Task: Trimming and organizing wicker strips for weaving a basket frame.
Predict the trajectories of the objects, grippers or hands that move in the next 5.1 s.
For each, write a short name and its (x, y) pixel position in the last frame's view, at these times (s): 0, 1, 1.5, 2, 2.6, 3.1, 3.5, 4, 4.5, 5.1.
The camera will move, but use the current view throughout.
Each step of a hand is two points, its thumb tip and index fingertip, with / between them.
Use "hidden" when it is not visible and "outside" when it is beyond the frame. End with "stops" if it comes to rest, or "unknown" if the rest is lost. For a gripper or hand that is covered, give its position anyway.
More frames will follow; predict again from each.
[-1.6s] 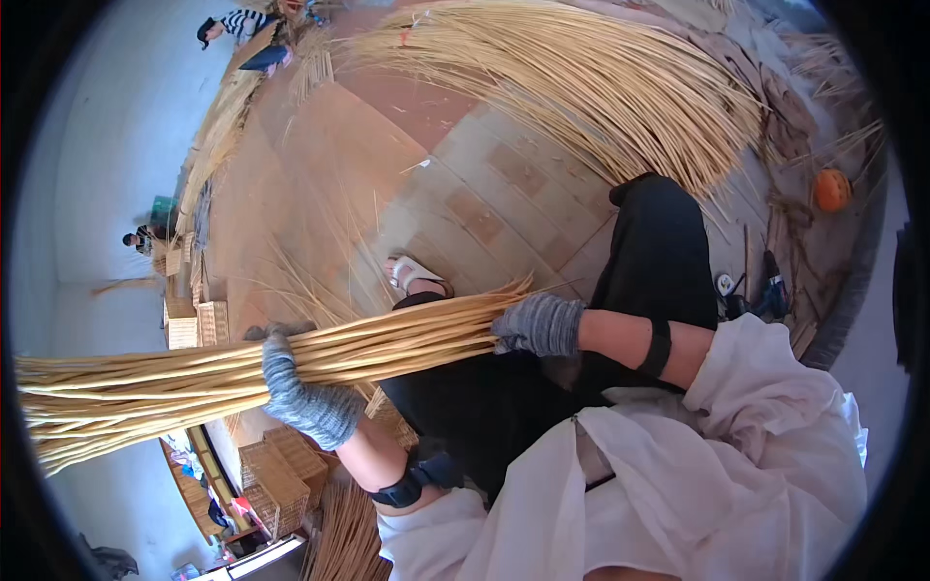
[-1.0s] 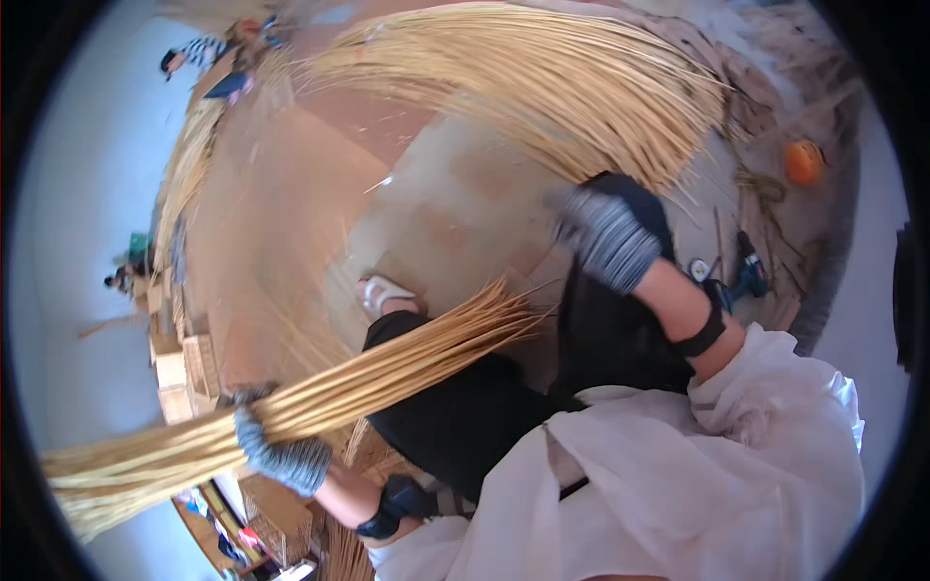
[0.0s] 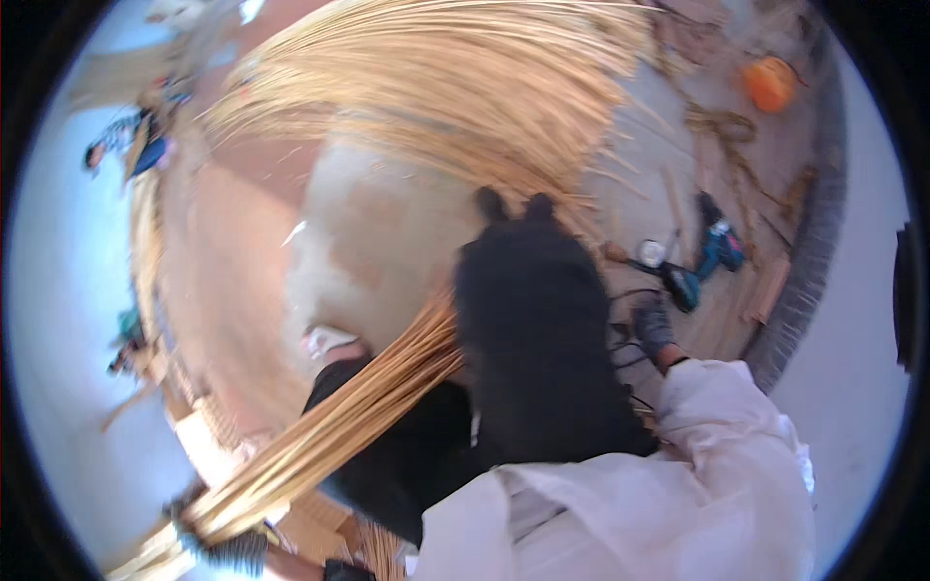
bundle of wicker strips: (298, 453) (242, 498) outside (410, 453) (487, 575) outside outside stops
purple-handled pruning shears: (610, 330) (449, 374) hidden hidden hidden (223, 302) (300, 283) (306, 281) (299, 285) (299, 303)
small bunch of wicker strips: hidden hidden hidden hidden hidden hidden (316, 325) (306, 326) (346, 337) (359, 395)
left hand: (173, 517)/(166, 491) outside/(246, 573) (346, 548)/(342, 537) (351, 514)/(359, 483) (432, 486)/(436, 461) (420, 497)/(423, 481) (348, 457)/(362, 445) (360, 443)/(372, 430) (360, 471)/(370, 454) (376, 447)/(380, 428)
right hand: (638, 321)/(641, 311) (456, 402)/(460, 375) (501, 285)/(483, 290) (535, 274)/(530, 274) (586, 228)/(593, 226) (220, 357)/(217, 339) (282, 327)/(278, 319) (284, 333)/(288, 312) (273, 342)/(273, 312) (273, 357)/(279, 356)

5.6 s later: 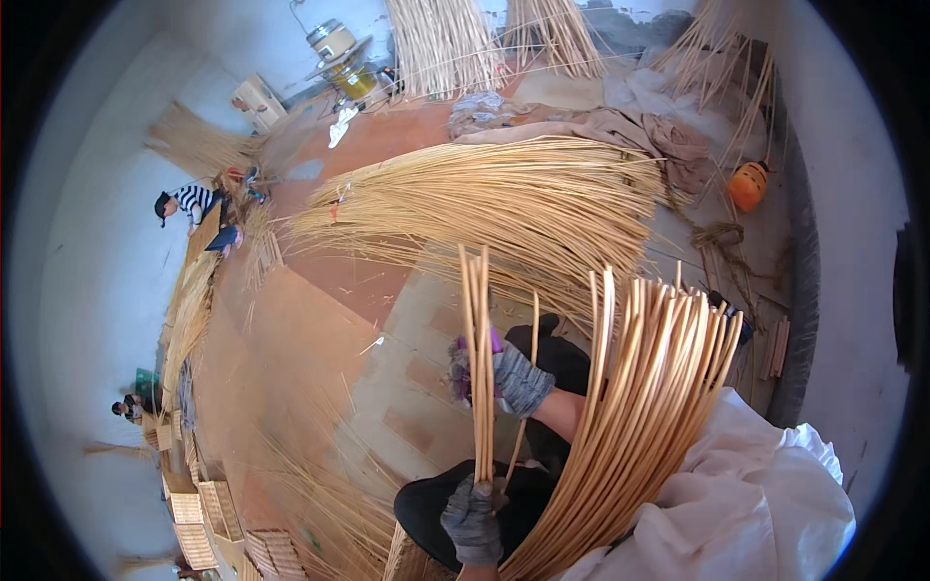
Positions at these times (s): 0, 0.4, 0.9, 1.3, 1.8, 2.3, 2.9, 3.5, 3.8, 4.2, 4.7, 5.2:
purple-handled pruning shears: (480, 337) (478, 326) (493, 327) (491, 331) (510, 329) (521, 314) (533, 316) (472, 341) (485, 328) (498, 331) (492, 326) (501, 339)
small bunch of wicker strips: (481, 370) (537, 375) (477, 372) (486, 383) (503, 390) (483, 390) (450, 394) hidden hidden hidden hidden hidden
small bunch of wicker strips: hidden hidden hidden hidden hidden hidden hidden (531, 379) (461, 387) (482, 394) (499, 397) (487, 397)
left hand: (485, 480)/(487, 474) (511, 491)/(524, 487) (484, 481)/(487, 476) (481, 492)/(487, 489) (495, 495)/(507, 497) (477, 497)/(490, 498) (470, 482)/(473, 482) (530, 494)/(518, 481) (472, 496)/(477, 489) (481, 505)/(490, 504) (493, 513)/(499, 512) (478, 496)/(489, 500)
right hand: (472, 344)/(459, 348) (463, 363)/(457, 357) (468, 358)/(466, 356) (475, 360)/(473, 346) (483, 362)/(475, 359) (493, 352)/(484, 342) (510, 363)/(499, 354) (466, 364)/(458, 362) (464, 370)/(459, 353) (480, 354)/(476, 333) (477, 353)/(474, 340) (478, 361)/(470, 360)

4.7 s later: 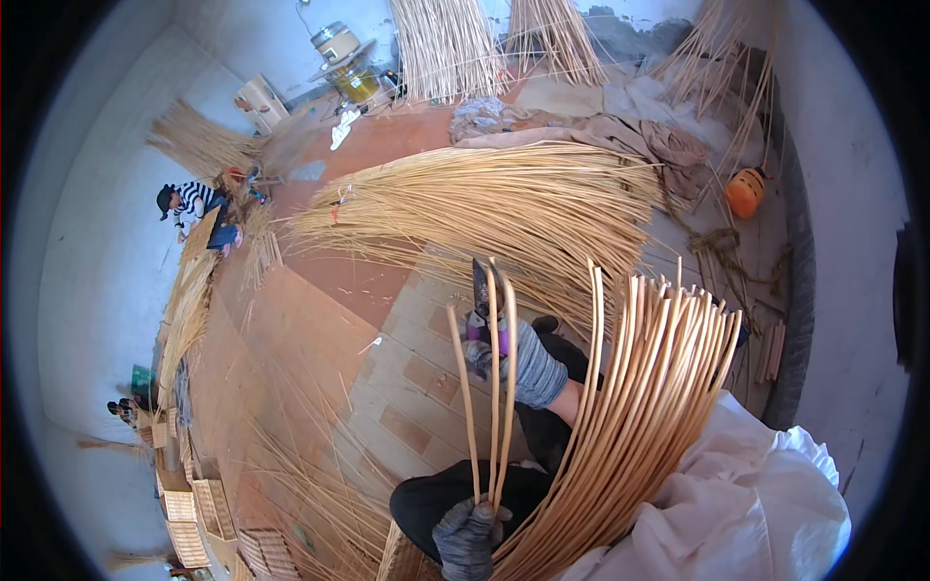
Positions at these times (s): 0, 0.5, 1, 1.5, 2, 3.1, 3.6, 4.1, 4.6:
purple-handled pruning shears: (487, 320) (496, 332) (466, 335) (470, 339) (492, 327) (481, 324) (462, 341) (504, 308) (521, 308)
small bunch of wicker strips: hidden hidden hidden (439, 380) (483, 388) hidden hidden hidden hidden
small bunch of wicker strips: hidden hidden hidden hidden hidden (498, 383) (516, 390) (503, 386) (488, 385)
left hand: (486, 505)/(492, 504) (471, 488)/(482, 493) (544, 497)/(541, 484) (475, 490)/(474, 486) (487, 504)/(486, 499) (507, 496)/(501, 489) (501, 500)/(506, 499) (493, 498)/(497, 494) (486, 499)/(491, 491)
right hand: (472, 345)/(470, 333) (473, 352)/(465, 352) (452, 360)/(449, 359) (458, 369)/(452, 369) (485, 342)/(477, 340) (498, 345)/(476, 341) (482, 351)/(459, 345) (508, 343)/(488, 329) (494, 322)/(486, 324)

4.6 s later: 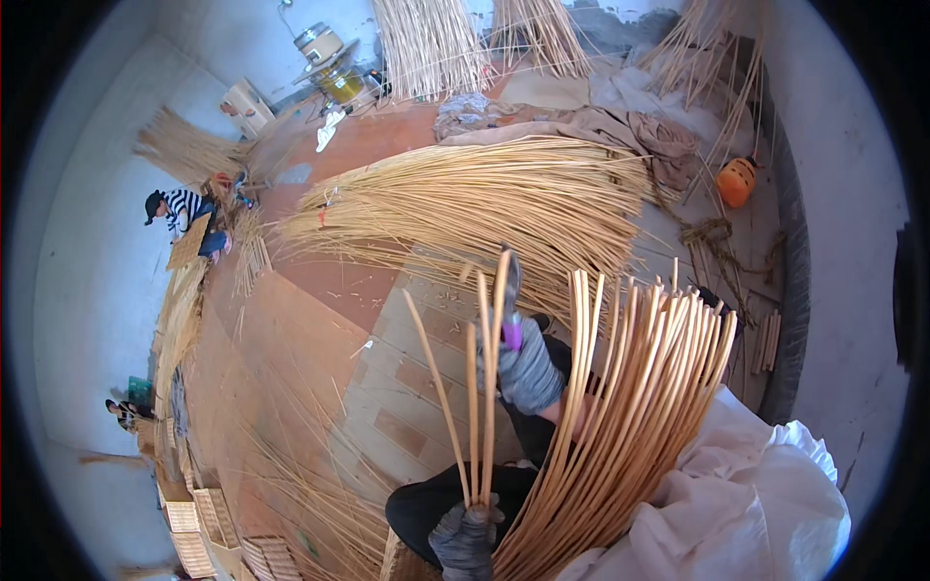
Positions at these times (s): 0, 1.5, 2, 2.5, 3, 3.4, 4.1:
purple-handled pruning shears: (509, 311) (457, 337) (457, 340) (459, 341) (494, 327) (483, 316) (458, 342)
small bunch of wicker strips: hidden hidden (454, 387) (468, 392) (437, 394) (475, 386) (502, 390)
left hand: (480, 505)/(486, 496) (547, 501)/(527, 487) (473, 493)/(475, 494) (479, 500)/(482, 508) (460, 501)/(466, 505) (479, 499)/(478, 499) (485, 500)/(491, 504)
right hand: (481, 326)/(474, 329) (452, 351)/(437, 362) (447, 377)/(436, 367) (465, 393)/(434, 368) (467, 356)/(458, 330) (462, 355)/(461, 352) (470, 364)/(445, 361)

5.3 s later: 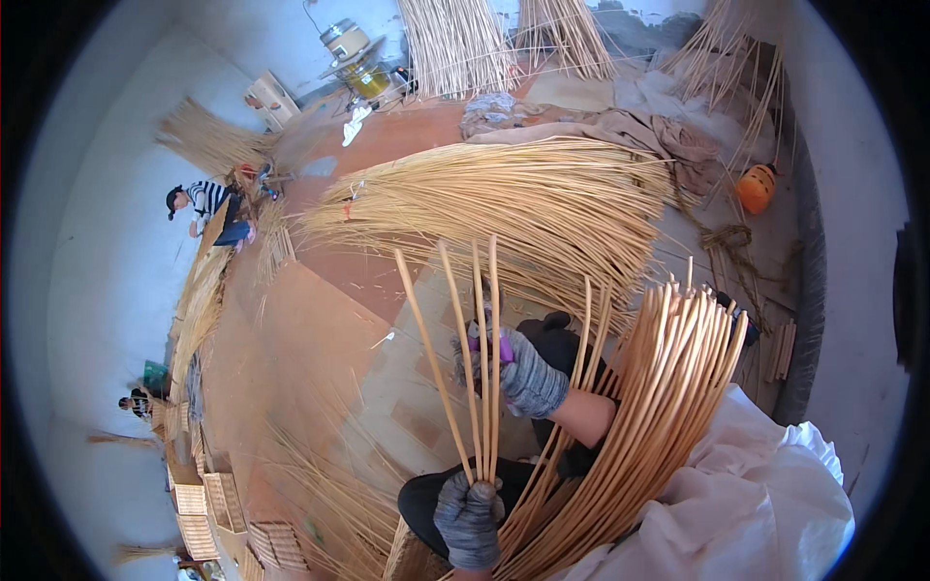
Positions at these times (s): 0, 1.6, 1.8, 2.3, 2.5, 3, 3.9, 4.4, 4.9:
purple-handled pruning shears: (490, 331) (498, 317) (518, 304) (522, 326) (493, 323) (480, 330) (481, 331) (492, 319) (491, 318)
small bunch of wicker strips: (472, 366) (540, 382) (528, 383) hidden hidden hidden hidden hidden hidden
small bunch of wicker strips: hidden hidden hidden hidden hidden (490, 373) (500, 383) (526, 390) hidden
left hand: (488, 482)/(487, 482) (514, 497)/(521, 498) (502, 487)/(507, 486) (467, 460)/(463, 457) (515, 467)/(507, 455) (498, 494)/(505, 494) (495, 495)/(507, 504) (498, 511)/(513, 522) (540, 486)/(529, 475)
right hand: (477, 354)/(465, 348) (499, 328)/(482, 324) (515, 328)/(495, 331) (489, 365)/(475, 356) (468, 345)/(453, 347) (466, 352)/(456, 355) (486, 402)/(467, 354) (486, 341)/(466, 334) (469, 341)/(464, 346)

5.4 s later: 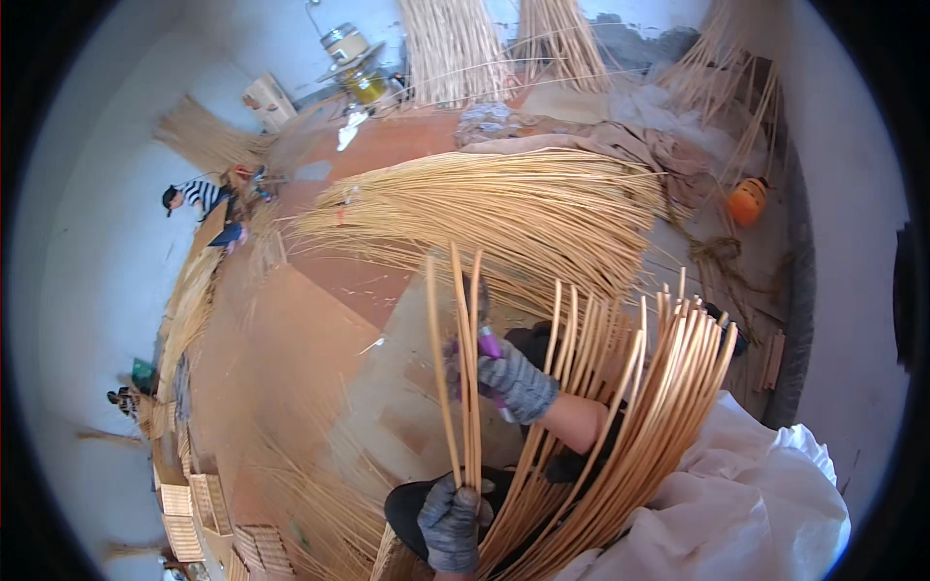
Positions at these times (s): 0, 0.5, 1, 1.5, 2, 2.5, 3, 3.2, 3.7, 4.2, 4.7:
purple-handled pruning shears: (480, 334) (500, 319) (497, 306) (516, 309) (500, 314) (486, 328) (519, 309) (478, 324) (485, 323) (482, 346) (491, 331)
small bunch of wicker strips: (462, 372) (478, 372) (479, 380) (485, 386) (510, 393) (514, 395) (461, 387) hidden hidden hidden hidden
small bunch of wicker strips: hidden hidden hidden hidden hidden hidden hidden hidden (524, 380) (479, 379) (487, 388)
left hand: (471, 490)/(474, 481) (481, 487)/(482, 481) (477, 497)/(482, 502) (469, 503)/(478, 508) (487, 505)/(490, 510) (488, 508)/(494, 513) (456, 488)/(462, 491) (507, 467)/(500, 464) (519, 495)/(521, 492) (483, 490)/(479, 485) (478, 504)/(477, 495)
right hand: (471, 365)/(460, 360) (481, 329)/(479, 327) (482, 342)/(460, 326) (492, 331)/(483, 327) (502, 330)/(475, 313) (487, 345)/(473, 342) (504, 332)/(494, 334) (472, 346)/(467, 351) (472, 345)/(464, 340) (472, 368)/(460, 354) (484, 353)/(472, 347)

